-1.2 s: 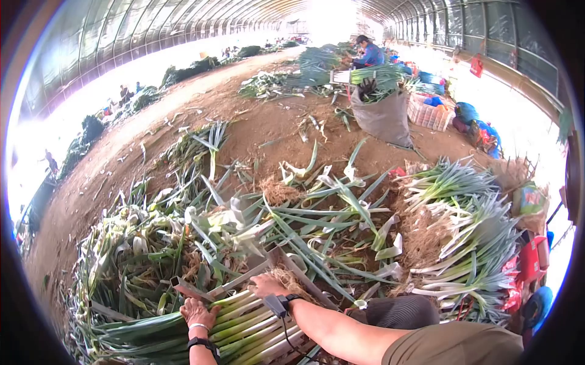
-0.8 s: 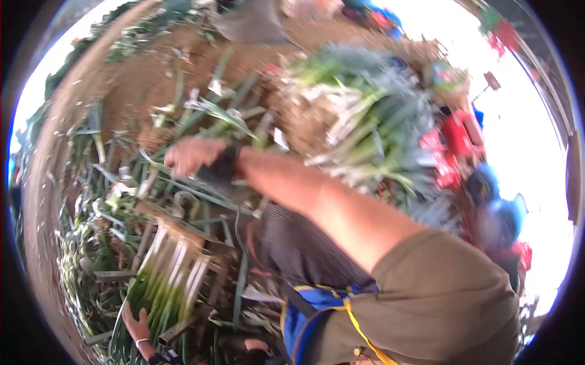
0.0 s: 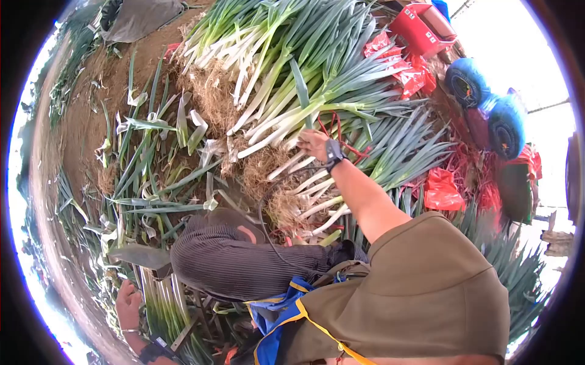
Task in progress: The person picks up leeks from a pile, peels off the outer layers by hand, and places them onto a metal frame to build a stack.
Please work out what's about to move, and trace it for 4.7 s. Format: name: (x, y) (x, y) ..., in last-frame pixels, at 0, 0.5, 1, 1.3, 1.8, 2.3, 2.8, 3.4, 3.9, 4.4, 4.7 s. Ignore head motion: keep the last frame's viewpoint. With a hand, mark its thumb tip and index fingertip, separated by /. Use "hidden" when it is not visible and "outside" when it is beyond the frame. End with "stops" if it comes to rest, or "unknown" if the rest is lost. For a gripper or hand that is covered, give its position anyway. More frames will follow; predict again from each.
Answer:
slender leek with long curved white stem: (309, 110) (307, 96) (271, 89) stops
thick leek with broad green leaves: (336, 111) (336, 111) (336, 111) (336, 111) (331, 110) (350, 61) (178, 27) hidden hidden hidden hidden
left hand: (137, 296)/(125, 281) (140, 296)/(128, 281) (146, 289)/(133, 274) (146, 289)/(134, 273) (152, 286)/(138, 272) (152, 284)/(139, 270) (144, 296)/(130, 279) (88, 337)/(91, 305) unknown
right hand: (301, 133)/(302, 133) (290, 103)/(291, 100) (298, 103)/(295, 109) (298, 136)/(300, 141) (296, 127)/(294, 134) (324, 67)/(315, 61) unknown

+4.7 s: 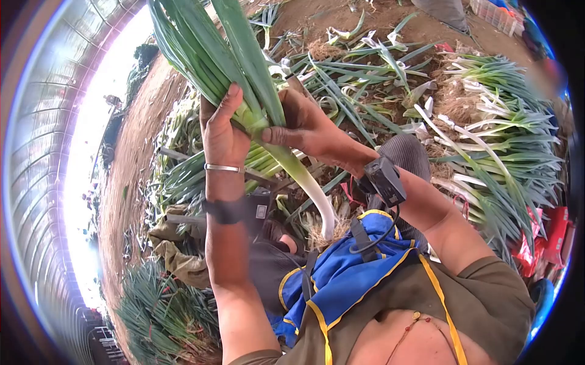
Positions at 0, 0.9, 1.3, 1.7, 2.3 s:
thick leek with broad green leaves: (260, 130) (176, 156) (133, 170) (147, 142) (124, 132)
outer leek leaf with white sheath: hidden (278, 147) (287, 218) hidden hidden
left hand: (236, 88)/(228, 70) (137, 133)/(138, 130) (98, 152)/(89, 150) (155, 127)/(133, 129) (168, 163)/(137, 143)
right hand: (265, 135)/(264, 109) (326, 196)/(321, 189) (329, 206)/(316, 193) (206, 162)/(182, 133) (215, 149)/(192, 117)

